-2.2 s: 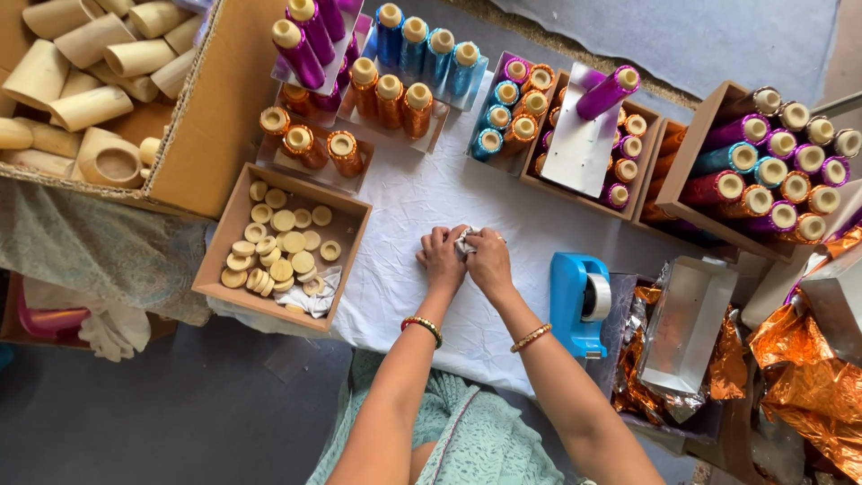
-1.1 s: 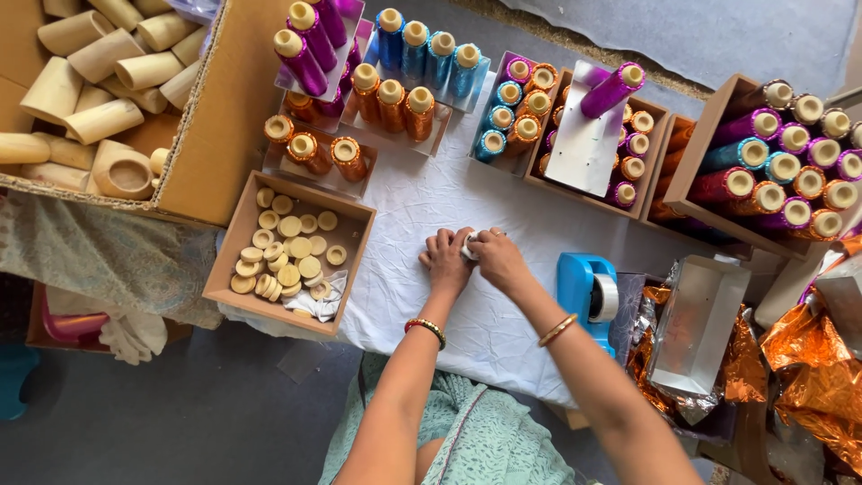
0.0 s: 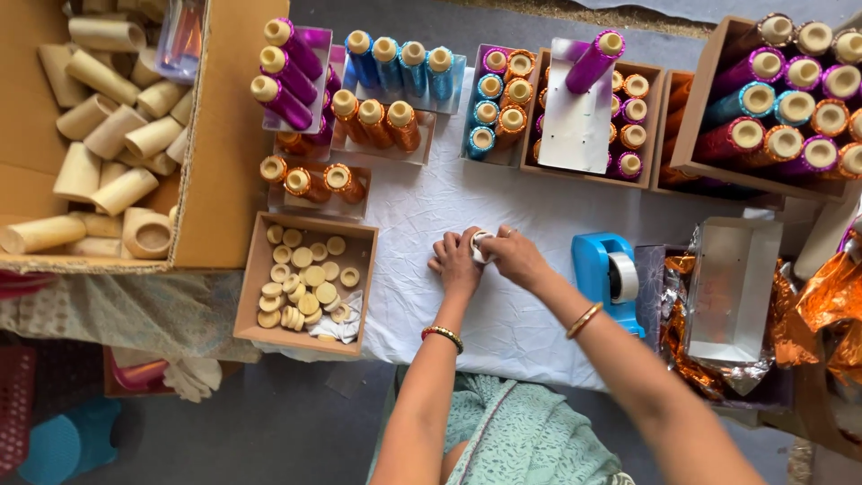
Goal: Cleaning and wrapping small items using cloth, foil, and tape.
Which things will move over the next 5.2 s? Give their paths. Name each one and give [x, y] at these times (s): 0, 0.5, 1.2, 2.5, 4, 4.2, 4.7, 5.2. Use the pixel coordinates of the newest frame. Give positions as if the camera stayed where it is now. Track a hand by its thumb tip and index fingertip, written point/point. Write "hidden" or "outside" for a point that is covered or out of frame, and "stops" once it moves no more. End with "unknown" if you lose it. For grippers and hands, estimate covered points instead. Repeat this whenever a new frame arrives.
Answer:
small white cloth: [480, 247] [477, 249] [474, 233] [488, 236] [498, 239] [488, 229] [488, 236] [530, 258]
hollow wooden cylinder: [480, 238] [476, 242] [471, 247] [490, 257] [490, 252] [492, 248] [490, 254] [495, 261]
left hand: [482, 259]/[480, 232] [480, 259]/[480, 233] [478, 252]/[469, 233] [487, 249]/[475, 238] [485, 249]/[484, 238] [491, 246]/[486, 240] [486, 240]/[481, 241] [482, 250]/[484, 246]
right hand: [492, 253]/[486, 254] [486, 251]/[480, 239] [484, 232]/[474, 221] [493, 241]/[490, 227] [498, 242]/[493, 229] [491, 231]/[481, 223] [488, 238]/[480, 234] [534, 256]/[534, 244]

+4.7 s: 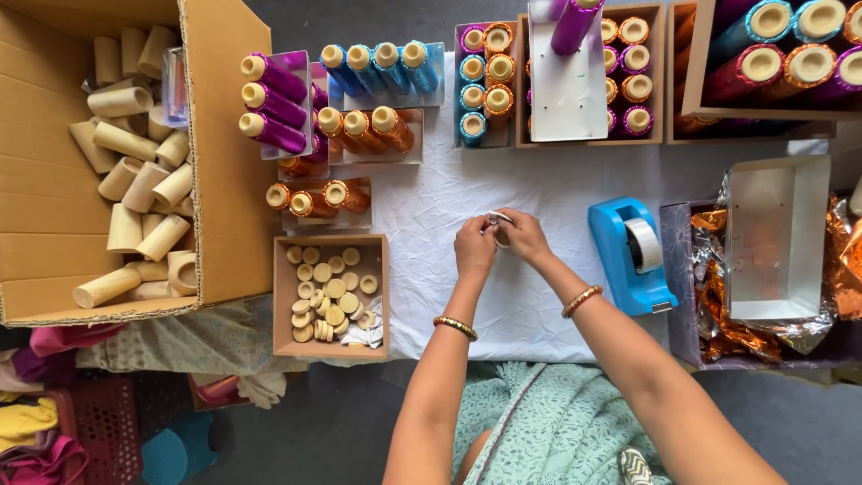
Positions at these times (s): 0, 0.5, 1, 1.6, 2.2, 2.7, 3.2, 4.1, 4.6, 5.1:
small white cloth: [498, 220] [545, 236] [495, 242] [498, 248] [510, 235] [527, 227] stops
hollow wooden cylinder: [501, 238] [508, 244] [503, 247] [498, 250] [498, 248] [462, 221] [459, 225] [459, 225] [459, 225] [444, 214]
round wooden cap: hidden hidden hidden hidden hidden hidden hidden [369, 278] [402, 272] [472, 260]
left hand: [494, 224]/[490, 226] [492, 235]/[494, 231] [511, 253]/[496, 232] [514, 258]/[501, 233] [515, 257]/[500, 232] [474, 235]/[453, 210] [406, 301]/[410, 289] [369, 287]/[361, 275] [399, 274]/[396, 266] [467, 261]/[464, 250]
right hand: [500, 221]/[491, 218] [550, 233]/[549, 220] [512, 252]/[497, 239] [511, 255]/[501, 248] [519, 233]/[515, 222] [531, 247]/[544, 213] [604, 319]/[597, 306] [543, 330]/[535, 321] [492, 258]/[481, 227] [458, 225]/[440, 195]

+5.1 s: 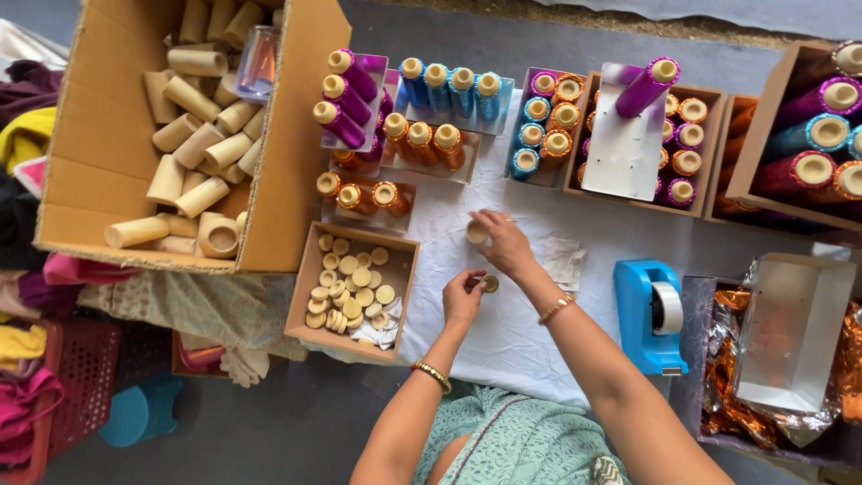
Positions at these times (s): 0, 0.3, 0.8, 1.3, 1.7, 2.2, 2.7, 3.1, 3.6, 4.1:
small white cloth: [562, 261] [549, 264] [544, 251] [524, 251] [517, 260] [512, 254] [516, 253] [528, 257] [522, 239] [517, 239]
round wooden cap: [489, 283] [514, 258] [521, 254] hidden hidden hidden hidden hidden hidden hidden
left hand: [484, 283]/[484, 272] [507, 260]/[507, 247] [514, 273]/[511, 246] [523, 262]/[519, 243] [517, 259]/[520, 245] [516, 256]/[517, 246] [516, 257]/[519, 245] [521, 258]/[523, 242] [522, 252]/[517, 238] [521, 254]/[515, 238]
right hand: [486, 246]/[476, 215] [552, 265]/[581, 242] [543, 252]/[547, 245] [540, 252]/[537, 243] [536, 268]/[521, 252] [527, 262]/[517, 255] [536, 259]/[525, 254] [541, 263]/[534, 253] [535, 249]/[529, 240] [532, 246]/[525, 238]

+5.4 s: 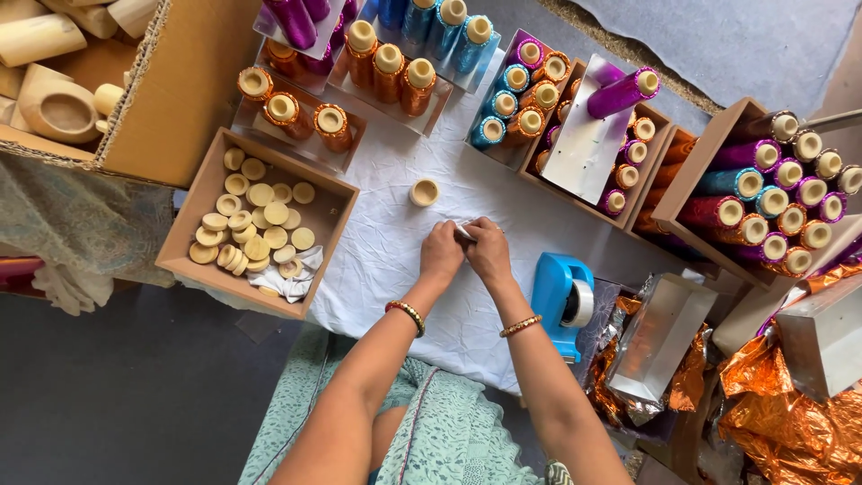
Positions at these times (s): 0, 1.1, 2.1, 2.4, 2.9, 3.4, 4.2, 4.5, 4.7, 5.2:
small white cloth: [463, 232] [473, 231] [455, 236] [475, 241] [464, 251] [474, 240] [465, 249] [492, 245] [453, 242] [452, 249]
left hand: [457, 235]/[455, 231] [458, 230]/[457, 223] [447, 237]/[452, 221] [452, 243]/[457, 227] [452, 241]/[457, 225] [461, 251]/[462, 239] [457, 239]/[461, 226] [457, 239]/[463, 227] [446, 241]/[453, 231] [440, 264]/[440, 240]
right hand: [472, 242]/[462, 228] [467, 241]/[468, 229] [462, 241]/[453, 230] [486, 251]/[473, 239] [477, 265]/[464, 249] [482, 250]/[482, 236] [464, 262]/[466, 252] [487, 255]/[491, 247] [464, 263]/[460, 244] [464, 264]/[459, 244]

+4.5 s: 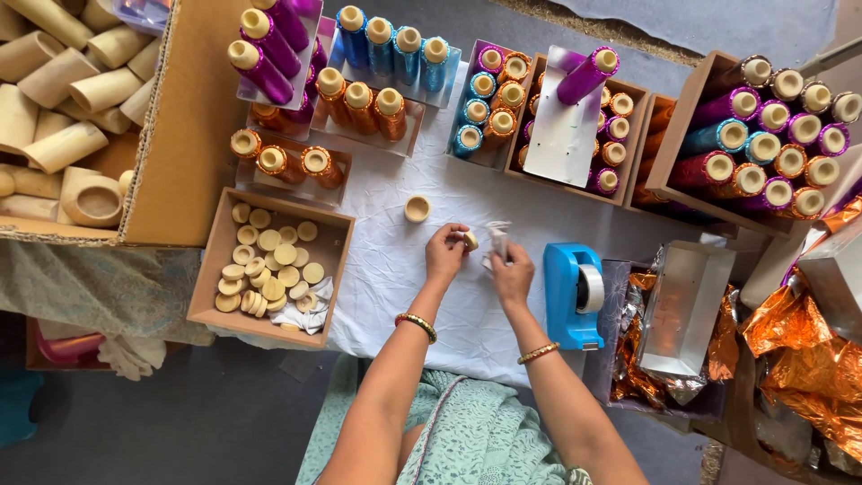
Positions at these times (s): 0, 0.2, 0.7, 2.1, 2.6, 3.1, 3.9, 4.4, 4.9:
small white cloth: [497, 241] [459, 245] [457, 251] [495, 257] [489, 245] [460, 238] [455, 242] [457, 247] [486, 259]
left hand: [463, 242]/[466, 229] [452, 245]/[456, 234] [448, 268]/[444, 244] [463, 257]/[461, 236] [446, 242]/[440, 225] [444, 247]/[447, 230] [444, 250]/[453, 232] [447, 250]/[454, 231] [448, 239]/[454, 218]
right hand: [494, 252]/[497, 244] [472, 262]/[465, 246] [471, 264]/[463, 245] [494, 264]/[497, 260] [489, 252]/[488, 239] [461, 253]/[456, 239] [464, 249]/[456, 243] [462, 254]/[454, 244] [482, 273]/[485, 250]

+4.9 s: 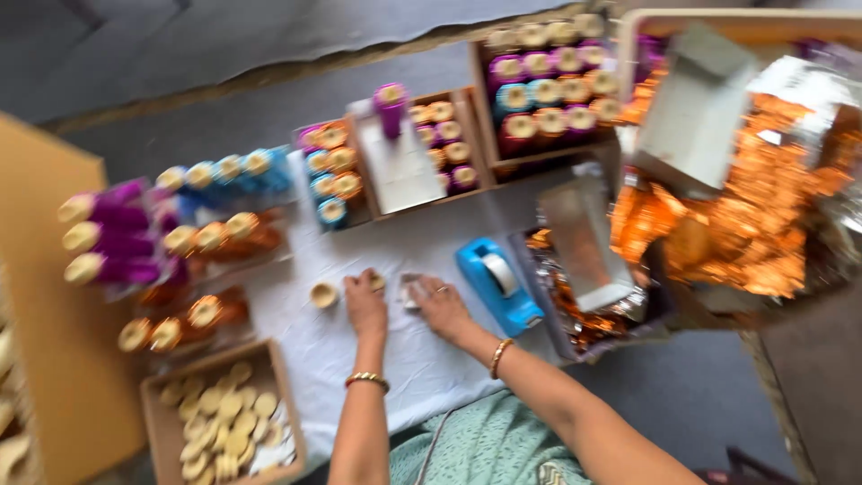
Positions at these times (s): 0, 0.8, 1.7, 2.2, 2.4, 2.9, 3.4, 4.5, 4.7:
small white cloth: [412, 291] [428, 280] [428, 280] [428, 280] [428, 280] [428, 280] [437, 271] [426, 271] [427, 253]
silver and red foil sheet: hidden hidden hidden [434, 321] [406, 329] [388, 331] [393, 330] [388, 322] [384, 321]
left hand: [380, 291]/[372, 271] [376, 333]/[366, 316] [377, 356]/[367, 333] [350, 310]/[366, 292] [386, 332]/[369, 299] [366, 351]/[368, 331] [369, 358]/[366, 329] [410, 346]/[397, 309] [412, 355]/[394, 309]
right hand: [422, 303]/[411, 282] [718, 283]/[704, 287] unknown

